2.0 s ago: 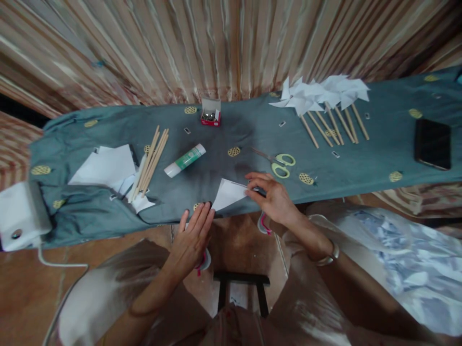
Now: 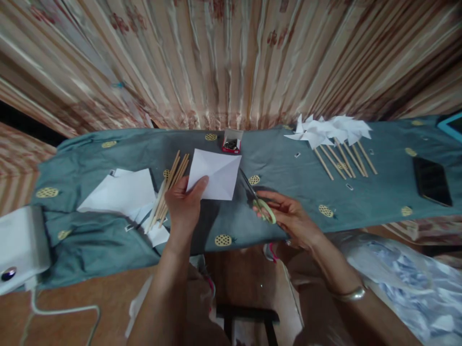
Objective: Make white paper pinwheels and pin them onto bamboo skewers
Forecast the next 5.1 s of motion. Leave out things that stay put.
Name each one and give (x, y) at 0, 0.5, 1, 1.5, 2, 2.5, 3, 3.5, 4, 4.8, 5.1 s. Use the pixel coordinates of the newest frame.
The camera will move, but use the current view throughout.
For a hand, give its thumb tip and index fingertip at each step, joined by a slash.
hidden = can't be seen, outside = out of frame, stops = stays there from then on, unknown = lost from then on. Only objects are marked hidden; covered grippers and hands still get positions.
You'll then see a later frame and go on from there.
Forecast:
creased white paper square: (214, 175) (213, 173) (215, 174) (219, 175) (221, 175) (221, 175) (224, 177) (226, 177) (225, 178) (219, 175) (241, 192)
green-handled scissors: (256, 200) (259, 209) (252, 215) (253, 217) (254, 218) (252, 218) (252, 217) (252, 216) (252, 215) (260, 221) (299, 182)
left hand: (207, 178)/(204, 177) (205, 177)/(202, 176) (209, 178)/(208, 180) (213, 179)/(211, 181) (214, 180)/(211, 182) (214, 181)/(211, 182) (216, 182)/(213, 184) (218, 182)/(216, 185) (219, 183)/(216, 185) (213, 179)/(210, 179) (234, 194)/(229, 193)
right hand: (261, 210)/(257, 195) (265, 220)/(251, 210) (251, 235)/(239, 217) (252, 234)/(239, 220) (254, 234)/(240, 219) (251, 233)/(240, 220) (250, 232)/(240, 221) (248, 233)/(240, 219) (247, 230)/(239, 219) (260, 239)/(249, 227) (292, 196)/(286, 184)

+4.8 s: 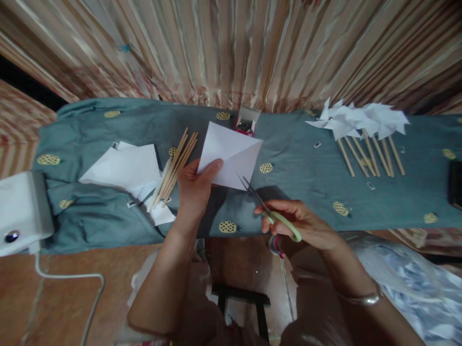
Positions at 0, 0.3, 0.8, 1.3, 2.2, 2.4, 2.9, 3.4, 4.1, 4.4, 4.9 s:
creased white paper square: (230, 157) (253, 177) (268, 197) (266, 175) (224, 156) (227, 158) (231, 161) (230, 160) (236, 163) (239, 164) (245, 167)
green-handled scissors: (268, 211) (320, 174) (303, 183) (300, 178) (262, 213) (260, 214) (260, 213) (259, 211) (261, 210) stops
left hand: (223, 160)/(219, 161) (245, 179)/(239, 177) (263, 190)/(257, 192) (274, 197)/(266, 198) (234, 166)/(225, 165) (238, 166)/(229, 166) (241, 167)/(233, 169) (240, 169)/(234, 170) (245, 175)/(238, 177) (246, 177)/(240, 180) (250, 180)/(244, 181)
right hand: (272, 230)/(258, 216) (313, 187)/(305, 173) (284, 195)/(289, 184) (276, 188)/(286, 177) (258, 231)/(249, 220) (253, 233)/(247, 223) (253, 230)/(247, 222) (251, 230)/(249, 220) (254, 229)/(252, 219) stops

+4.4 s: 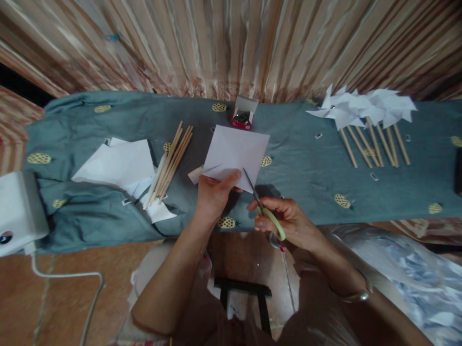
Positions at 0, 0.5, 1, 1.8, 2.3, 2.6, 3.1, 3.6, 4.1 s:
creased white paper square: (235, 158) (241, 160) (243, 161) (236, 158) (242, 157) (271, 176) (288, 191) (287, 180) (308, 168)
green-handled scissors: (261, 205) (263, 204) (264, 204) (267, 207) (305, 179) (321, 164) (323, 158) (332, 155) (359, 147)
left hand: (243, 171)/(237, 174) (247, 174)/(241, 176) (250, 176)/(242, 173) (245, 172)/(238, 172) (246, 173)/(239, 166) (267, 192)/(263, 184) (277, 199)/(270, 199) (277, 194)/(274, 197) (270, 188)/(271, 199)
right hand: (252, 225)/(252, 215) (255, 224)/(252, 213) (255, 223)/(254, 212) (260, 225)/(256, 215) (304, 190)/(286, 186) (319, 172)/(299, 166) (298, 172)/(300, 164) (305, 160)/(309, 156) (326, 155)/(334, 150)

